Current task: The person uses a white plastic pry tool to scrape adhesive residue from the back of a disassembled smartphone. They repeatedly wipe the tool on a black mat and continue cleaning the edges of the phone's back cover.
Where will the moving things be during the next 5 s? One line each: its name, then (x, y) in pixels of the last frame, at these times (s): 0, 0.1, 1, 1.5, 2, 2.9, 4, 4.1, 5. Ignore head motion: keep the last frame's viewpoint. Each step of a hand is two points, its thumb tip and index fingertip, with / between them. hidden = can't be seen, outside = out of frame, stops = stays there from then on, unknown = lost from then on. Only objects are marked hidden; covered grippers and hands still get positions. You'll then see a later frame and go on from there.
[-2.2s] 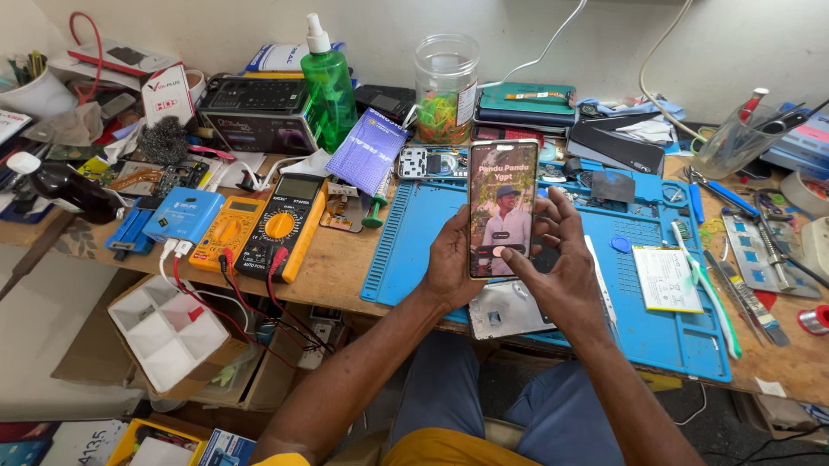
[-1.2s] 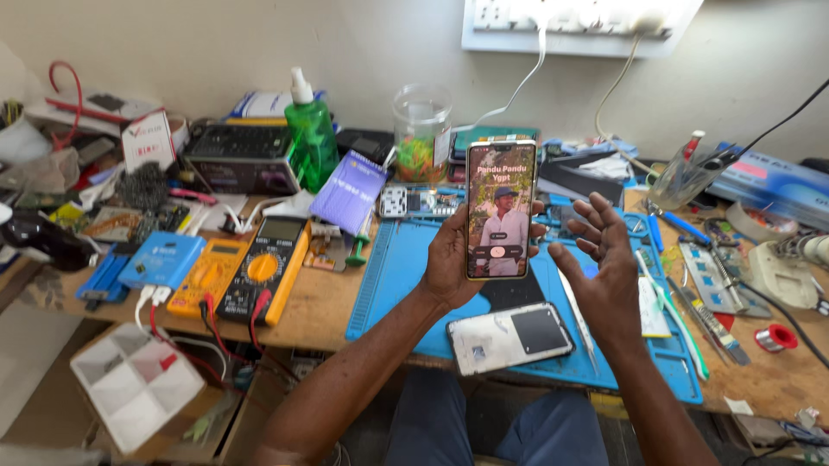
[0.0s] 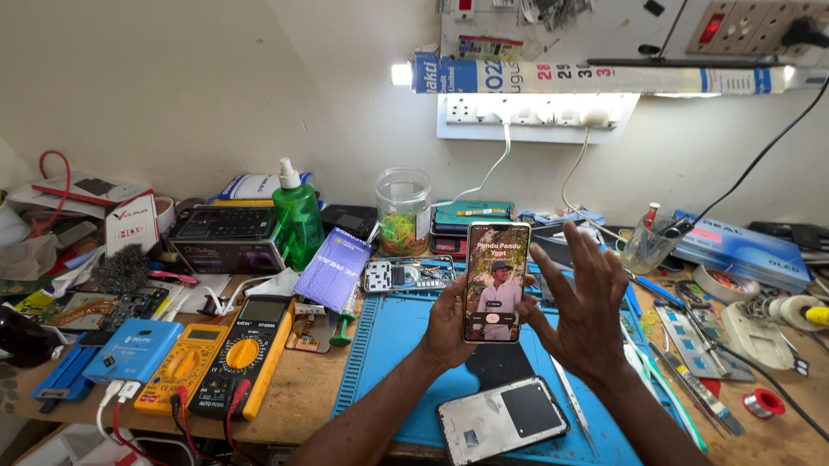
right hand: (518, 302)/(535, 247) (515, 298)/(532, 240) (505, 399)/(503, 341) (497, 358)/(502, 300) (515, 343)/(523, 283) (498, 384)/(499, 333) (515, 330)/(544, 273) (516, 331)/(545, 274) (498, 362)/(505, 314)

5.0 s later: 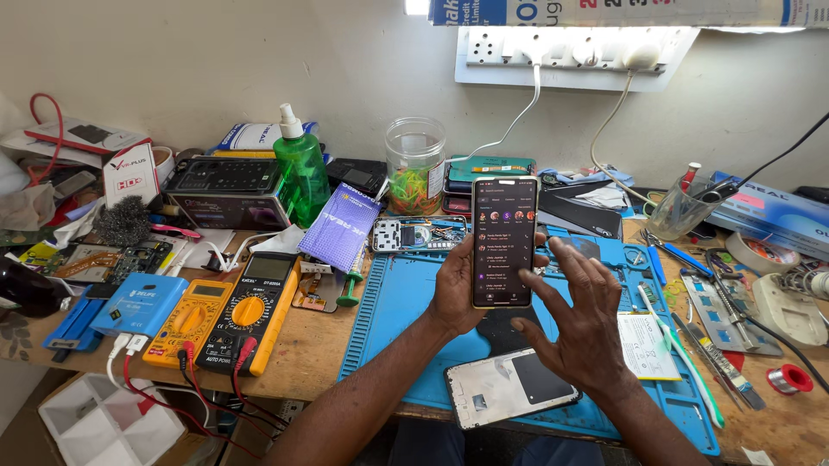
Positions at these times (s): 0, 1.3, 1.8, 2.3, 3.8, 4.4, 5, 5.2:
smartphone with lit screen: (504, 242) (500, 238) (503, 237) (408, 191) (406, 323) stops
left hand: (467, 232)/(522, 223) (468, 229)/(522, 224) (472, 230)/(522, 229) (376, 193)/(412, 176) (374, 311)/(383, 298) (413, 403)/(396, 370) (410, 386)/(395, 345) (433, 399)/(422, 359)
right hand: (511, 323)/(521, 275) (540, 319)/(533, 268) (525, 337)/(515, 278) (563, 307)/(551, 251) (553, 279)/(550, 245) (555, 285)/(545, 246) (604, 292)/(611, 286) (603, 355)/(606, 341)

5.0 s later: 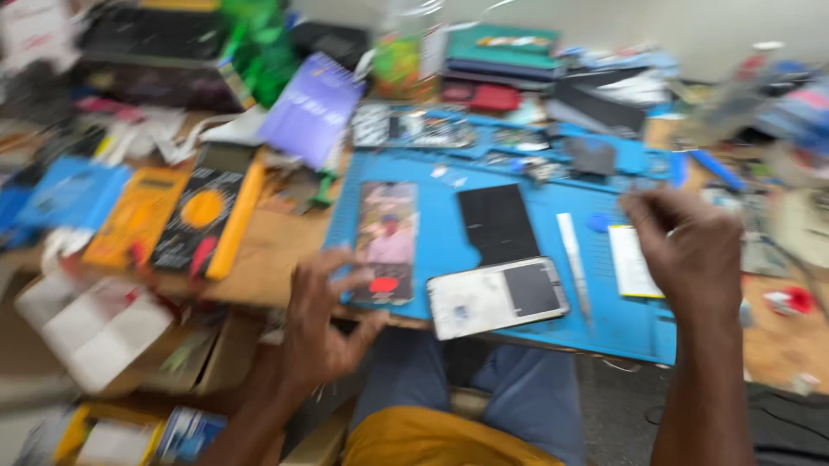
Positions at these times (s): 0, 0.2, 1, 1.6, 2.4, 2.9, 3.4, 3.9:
long silver-white tweezers (pry tool): (575, 268) (575, 268) (575, 268) (575, 268) (575, 268) (575, 268) (584, 262) (615, 256)
left hand: (389, 307)/(370, 266) (415, 321)/(402, 282) (347, 261)/(361, 221) (398, 251)/(408, 225) (347, 288)/(377, 256) (364, 299)/(391, 267) (341, 288)/(368, 234) (400, 343)/(399, 312)
right hand: (630, 201)/(639, 193) (611, 272)/(617, 255) (621, 296)/(629, 290) (617, 299)/(622, 286) (617, 304)/(621, 295) (624, 303)/(627, 297) (607, 288)/(614, 274) (632, 295)/(636, 256)

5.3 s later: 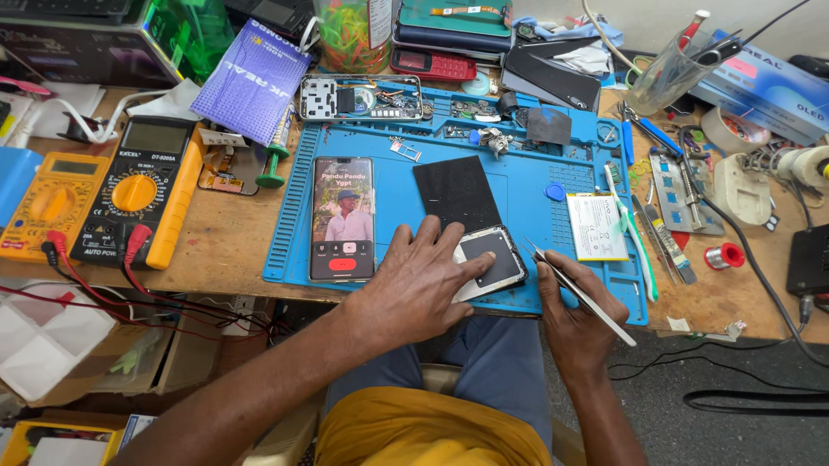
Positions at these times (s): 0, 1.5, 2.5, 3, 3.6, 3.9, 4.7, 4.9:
white phone frame with black patch: (469, 268) (469, 268) (458, 271) (461, 273) (453, 274) stops
long silver-white tweezers (pry tool): (586, 299) (574, 294) (546, 269) (586, 244) (551, 218) (538, 221) (535, 228) (535, 228)
left hand: (466, 313)/(485, 259) (463, 302)/(487, 260) (459, 308)/(480, 266) (471, 289)/(478, 246) (332, 252)/(321, 222) (356, 298)/(330, 258) (326, 267)/(295, 217) (325, 253)/(293, 208)
right hand: (542, 268)/(551, 252) (532, 258)/(538, 247) (508, 247)/(512, 233) (561, 232)/(561, 224) (552, 230)/(567, 222) (548, 241)/(560, 225) (582, 210)/(586, 197) (516, 157)/(509, 120)

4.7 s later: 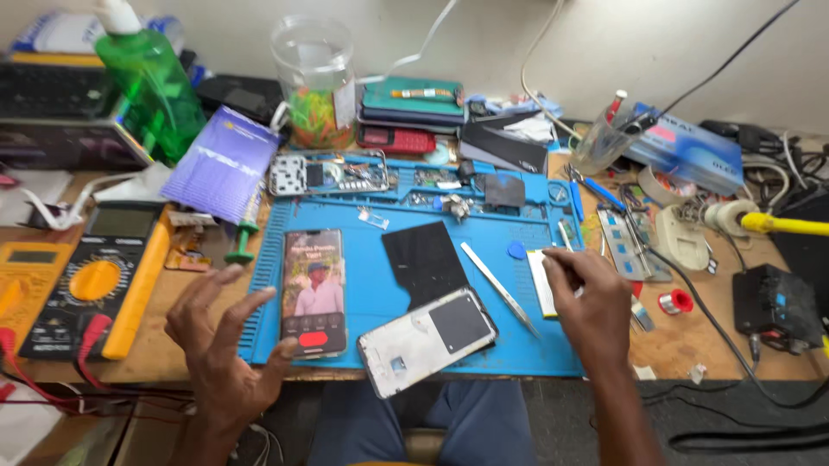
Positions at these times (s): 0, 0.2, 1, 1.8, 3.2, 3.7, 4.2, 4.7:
crumpled grey-white cleaning wad: (457, 206) (457, 206) (477, 279) (479, 263) (473, 285) (478, 288) (504, 238) (475, 219)
left hand: (302, 336)/(271, 287) (301, 323)/(270, 280) (427, 379)/(411, 310) (425, 378)/(410, 305) (421, 380)/(411, 303) (419, 378)/(407, 302) (418, 382)/(406, 306) (439, 399)/(435, 319)
right hand: (542, 264)/(544, 252) (479, 217)/(471, 184) (483, 276)/(481, 273) (480, 268)/(471, 260) (479, 286)/(485, 280) (481, 289)/(486, 282) (509, 237)/(507, 218) (511, 306)/(508, 281)

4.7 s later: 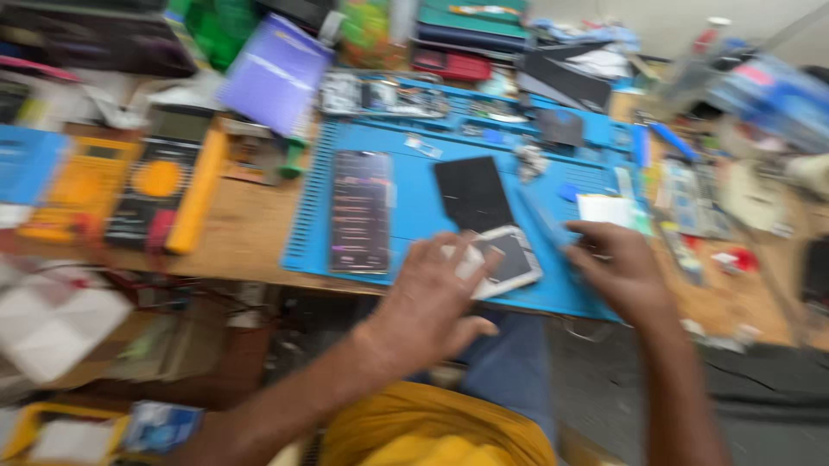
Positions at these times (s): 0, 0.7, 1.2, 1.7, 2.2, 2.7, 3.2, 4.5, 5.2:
white phone frame with black patch: (482, 267) (491, 264) (491, 264) (491, 264) (491, 264) (489, 267) (496, 257) (501, 266) (500, 264)
long silver-white tweezers (pry tool): (549, 228) (619, 239) (619, 245) (614, 244) (607, 242) (639, 271) (650, 310) (623, 292) (623, 293)
left hand: (491, 333)/(495, 254) (359, 218)/(362, 183) (385, 222)/(392, 195) (323, 240)/(348, 205) (362, 263)/(371, 232) (464, 311)/(463, 251) (544, 283)/(539, 258) (504, 301)/(524, 254) (501, 302)/(519, 255)
right hand: (569, 254)/(569, 229) (603, 252)/(615, 247) (595, 249)/(609, 245) (595, 259)/(609, 253) (596, 254)/(605, 249) (575, 256)/(591, 241) (596, 288)/(595, 276) (570, 265)/(569, 250) (567, 264)/(567, 250)

